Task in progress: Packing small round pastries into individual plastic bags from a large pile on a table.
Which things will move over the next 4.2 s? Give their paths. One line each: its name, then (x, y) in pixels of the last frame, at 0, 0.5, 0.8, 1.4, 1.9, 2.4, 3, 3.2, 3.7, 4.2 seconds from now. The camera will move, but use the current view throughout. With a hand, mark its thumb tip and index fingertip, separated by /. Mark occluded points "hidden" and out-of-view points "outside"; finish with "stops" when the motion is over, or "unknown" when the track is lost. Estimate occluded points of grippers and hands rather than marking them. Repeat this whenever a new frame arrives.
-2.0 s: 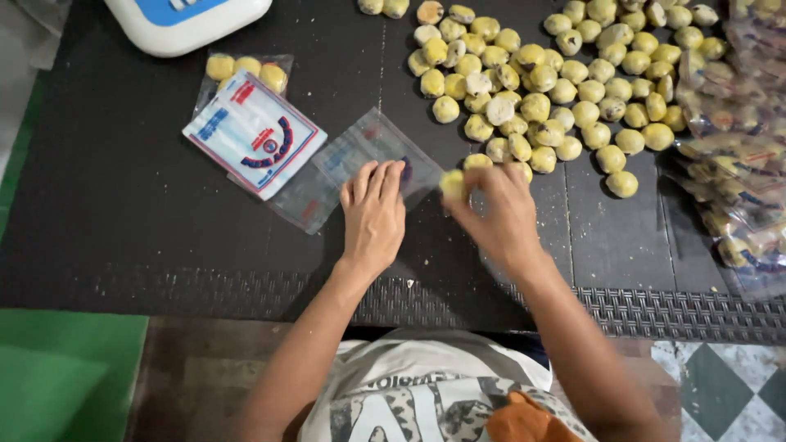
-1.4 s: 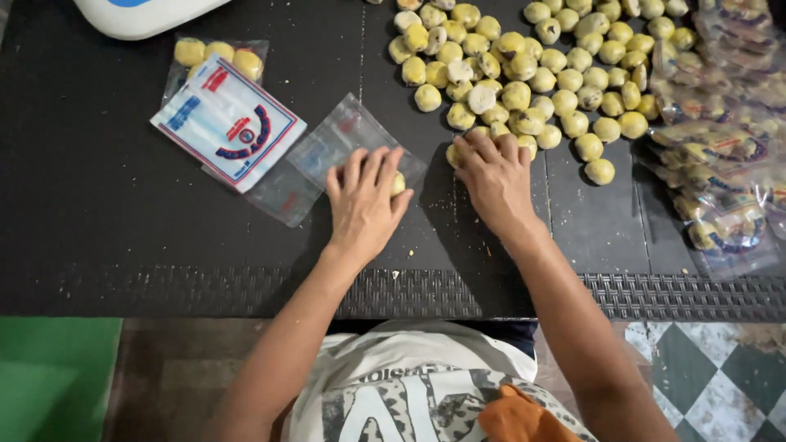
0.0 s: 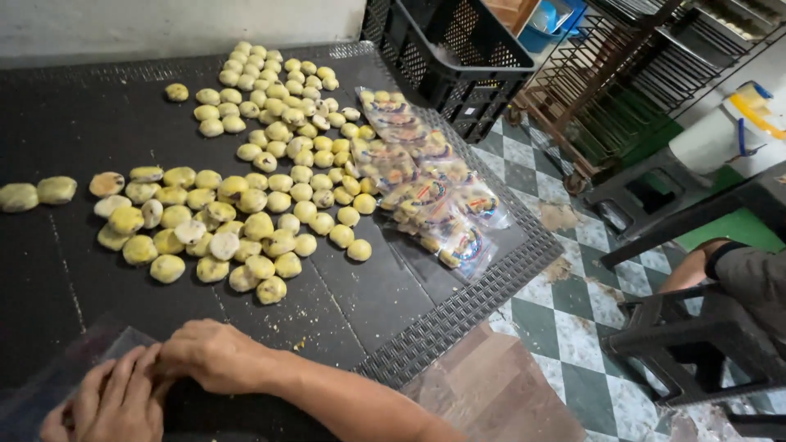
clear printed plastic bag: (92, 368) (116, 364) (120, 360) (108, 374) (52, 374) (76, 382) (88, 390) (123, 369) (131, 370) (131, 366)
round yellow pastry: hidden hidden (128, 361) (54, 385) (16, 402) (33, 395) (27, 406) (64, 386) (72, 390) (76, 388)
round yellow pastry: hidden hidden (161, 342) (75, 367) (61, 376) (45, 386) (49, 387) (86, 366) (92, 367) (92, 366)
round yellow pastry: hidden hidden hidden (127, 339) hidden hidden (96, 347) (123, 330) stops
round yellow pastry: hidden hidden hidden (260, 302) (260, 302) (260, 302) (260, 305) (261, 309) (255, 349) hidden
left hand: (151, 372)/(155, 342) (174, 367)/(163, 337) (121, 404)/(120, 379) (49, 433)/(42, 416) (51, 435)/(55, 414) (76, 437)/(62, 410) (114, 417)/(109, 385) (158, 384)/(144, 363) (174, 383)/(160, 362) (185, 378)/(171, 349)
right hand: (165, 373)/(161, 367) (187, 396)/(175, 380) (154, 380)/(157, 377) (181, 376)/(141, 330) (69, 397)/(15, 384) (120, 382)/(103, 369) (249, 328)/(243, 299) (264, 317)/(261, 303) (244, 368)/(255, 339) (243, 292)/(236, 269)

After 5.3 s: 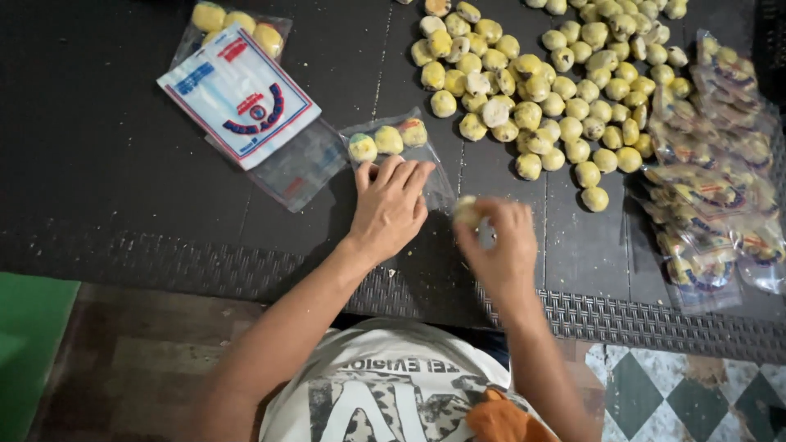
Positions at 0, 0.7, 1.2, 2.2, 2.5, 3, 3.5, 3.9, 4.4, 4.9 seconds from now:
clear printed plastic bag: (395, 160) (373, 155) (375, 146) (382, 137) (387, 153) (525, 290) (631, 268) (633, 263) (625, 271) (625, 271)
clear printed plastic bag: (238, 96) (238, 96) (238, 96) (238, 96) (238, 96) (238, 96) (238, 96) (234, 93) (228, 73) (254, 95)
round yellow pastry: (362, 149) (342, 137) (350, 121) (378, 124) (378, 146) (511, 201) (627, 247) (621, 244) (614, 240) (614, 240)
round yellow pastry: (388, 140) (372, 132) (375, 119) (389, 124) (391, 140) (519, 196) (643, 249) hidden hidden hidden
round yellow pastry: (414, 131) (398, 129) (401, 116) (414, 122) (416, 133) (542, 192) (669, 251) hidden hidden hidden
round yellow pastry: hidden hidden hidden (361, 153) (369, 168) (495, 222) (609, 272) hidden hidden hidden
round yellow pastry: hidden hidden (378, 162) (377, 154) (384, 166) (507, 220) (632, 274) hidden hidden hidden
round yellow pastry: (467, 212) (411, 185) (406, 153) (417, 150) (422, 160) hidden hidden hidden hidden hidden
left hand: (420, 196)/(431, 166) (387, 185)/(395, 166) (372, 175)/(378, 155) (355, 191)/(382, 172) (356, 199)/(370, 191) (328, 157)/(345, 143) (293, 144)/(293, 121) (283, 137)/(277, 137) (261, 114)/(262, 123) (316, 136)/(301, 133)
right hand: (456, 224)/(476, 208) (403, 204)/(419, 177) (408, 178)/(407, 174) (406, 184)/(399, 163) (403, 202)/(410, 196) (541, 272)/(546, 253) (662, 300)/(645, 289) (597, 286)/(628, 262) (515, 262)/(525, 238) (491, 245)/(494, 230)

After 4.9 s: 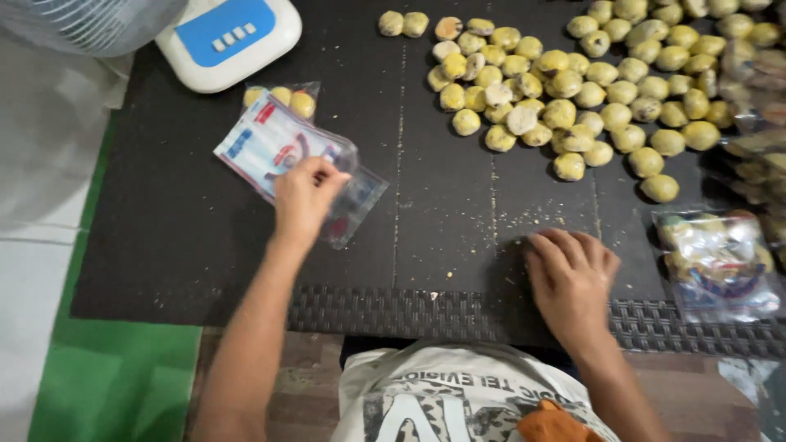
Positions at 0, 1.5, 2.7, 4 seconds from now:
clear printed plastic bag: (295, 150) (429, 168) (428, 186) (434, 189)
round yellow pastry: (569, 166) (569, 166) (492, 179) (464, 211)
left hand: (347, 175)/(334, 175) (444, 209)/(451, 184) (453, 207)/(449, 186) (459, 210)/(467, 190)
right hand: (531, 253)/(530, 237) (447, 227)/(442, 204) (491, 180)/(493, 169) (475, 228)/(481, 234)

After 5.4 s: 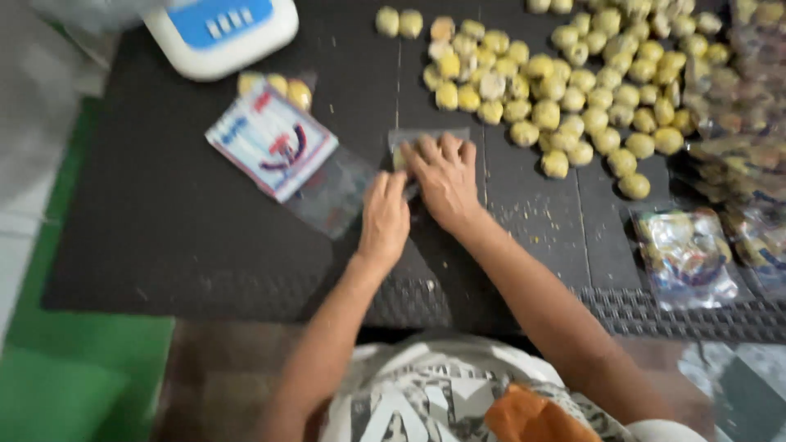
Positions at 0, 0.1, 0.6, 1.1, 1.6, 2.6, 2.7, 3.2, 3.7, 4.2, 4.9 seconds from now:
clear printed plastic bag: (427, 162) (418, 160) (425, 167) (427, 153) (433, 159) (445, 155) (447, 157) (446, 159) (443, 157) (447, 156) (444, 162)
round yellow pastry: (402, 158) (397, 157) (400, 152) (399, 154) (401, 158) (414, 152) (418, 151) (414, 154) (415, 152) stops
round yellow pastry: hidden hidden (426, 150) (426, 142) (426, 145) (440, 144) stops
round yellow pastry: hidden hidden (453, 148) (454, 129) (452, 130) (466, 133) (471, 135) (466, 134) (468, 132) (472, 131) (467, 137)
round yellow pastry: (555, 163) (555, 163) (555, 163) (555, 163) (552, 164) (460, 210) (460, 210) (464, 171) (468, 173) (471, 174) (462, 183)
round yellow pastry: hidden hidden hidden hidden hidden (555, 142) (555, 142) (555, 142) (555, 142) (553, 143) (539, 201)
left hand: (400, 199)/(406, 173) (400, 196)/(407, 189) (409, 200)/(425, 173) (438, 191)/(444, 167) (449, 188)/(448, 161) (454, 196)/(454, 165) (454, 194)/(454, 163) (454, 195)/(453, 165) (469, 188)/(475, 153) (465, 192)/(474, 163) (462, 193)/(472, 168)
right hand: (412, 172)/(403, 149) (405, 170)/(403, 147) (459, 186)/(451, 172) (447, 180)/(445, 175) (545, 171)/(558, 165) (488, 181)/(496, 163) (480, 198)/(489, 186) (462, 214)/(470, 206) (476, 175)/(484, 168) (550, 154)/(558, 132) (560, 162)/(579, 141)

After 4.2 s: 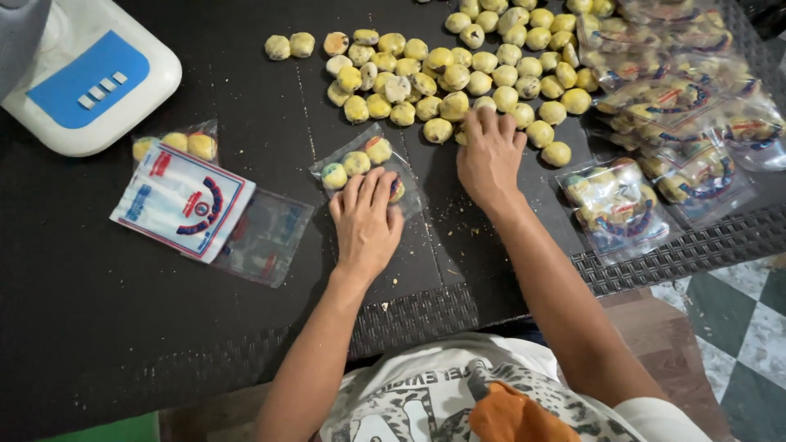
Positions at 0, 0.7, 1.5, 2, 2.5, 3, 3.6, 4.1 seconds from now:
clear printed plastic bag: (366, 176) (364, 183) (359, 182) (345, 173) (346, 172) (353, 178) (354, 178) (410, 213)
round yellow pastry: (334, 176) (333, 175) (330, 168) (317, 168) (319, 161) (322, 157) (326, 159) (390, 217)
round yellow pastry: (356, 163) (357, 164) (358, 161) (342, 159) (345, 156) (350, 155) (353, 154) (412, 202)
round yellow pastry: (393, 189) (387, 200) hidden hidden hidden hidden (329, 182) hidden
round yellow pastry: (467, 135) (470, 195) (470, 195) (470, 195) (470, 195) (470, 195) (470, 195) hidden
round yellow pastry: (492, 139) (487, 142) hidden hidden hidden (350, 182) (356, 179) hidden
round yellow pastry: hidden hidden (395, 204) (380, 188) (380, 186) (378, 177) (383, 176) hidden
left hand: (394, 206)/(394, 176) (392, 208)/(393, 181) (375, 208)/(387, 189) (349, 202)/(372, 179) (378, 197)/(378, 176) (341, 211)/(336, 177) (332, 201)/(342, 197) (340, 222)/(356, 217)
right hand: (468, 146)/(468, 124) (481, 150)/(492, 126) (391, 211)/(408, 197) (387, 197)/(397, 200) (388, 208)/(392, 204) (389, 216)/(385, 206) (386, 212)/(370, 195) (432, 223)/(415, 222)

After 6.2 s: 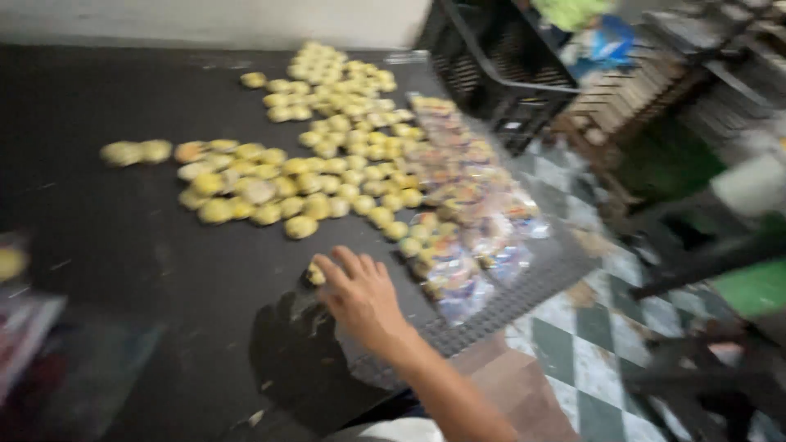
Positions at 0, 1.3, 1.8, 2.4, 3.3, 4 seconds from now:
clear printed plastic bag: hidden (177, 288) (251, 311) (201, 294) (201, 283) (198, 287)
round yellow pastry: (300, 226) (300, 226) (300, 226) (300, 226) (258, 293) hidden
round yellow pastry: hidden (311, 212) (311, 212) (311, 212) (311, 212) (289, 314)
left hand: (9, 326)/(12, 304) (150, 326)/(161, 306) (256, 337)/(257, 311) (230, 328)/(221, 291) (238, 300)/(236, 281) (243, 307)/(242, 288)
right hand: (321, 292)/(319, 265) (258, 300)/(252, 280) (308, 299)/(309, 276) (267, 317)/(232, 306) (264, 308)/(263, 294) (288, 321)/(300, 295)

